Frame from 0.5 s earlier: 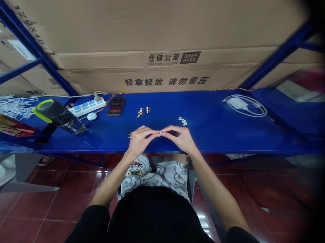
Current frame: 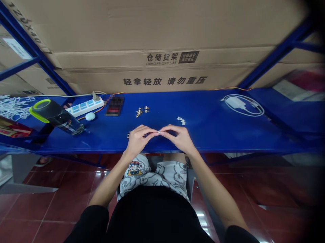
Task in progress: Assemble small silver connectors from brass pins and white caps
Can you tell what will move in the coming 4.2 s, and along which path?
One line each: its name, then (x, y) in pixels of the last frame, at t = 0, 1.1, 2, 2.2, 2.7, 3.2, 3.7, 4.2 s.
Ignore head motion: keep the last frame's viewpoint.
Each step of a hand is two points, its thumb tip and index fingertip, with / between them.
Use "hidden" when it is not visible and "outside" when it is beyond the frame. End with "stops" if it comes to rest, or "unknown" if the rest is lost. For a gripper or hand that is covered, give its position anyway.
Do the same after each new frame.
left hand: (159, 134)/(159, 133) (155, 133)/(155, 133) (151, 131)/(153, 125) unknown
right hand: (161, 133)/(160, 133) (161, 129)/(157, 130) (166, 129)/(160, 123) (166, 129)/(160, 124) (166, 129)/(160, 124) (166, 129)/(161, 124) (167, 126)/(170, 118) (167, 127)/(166, 119)

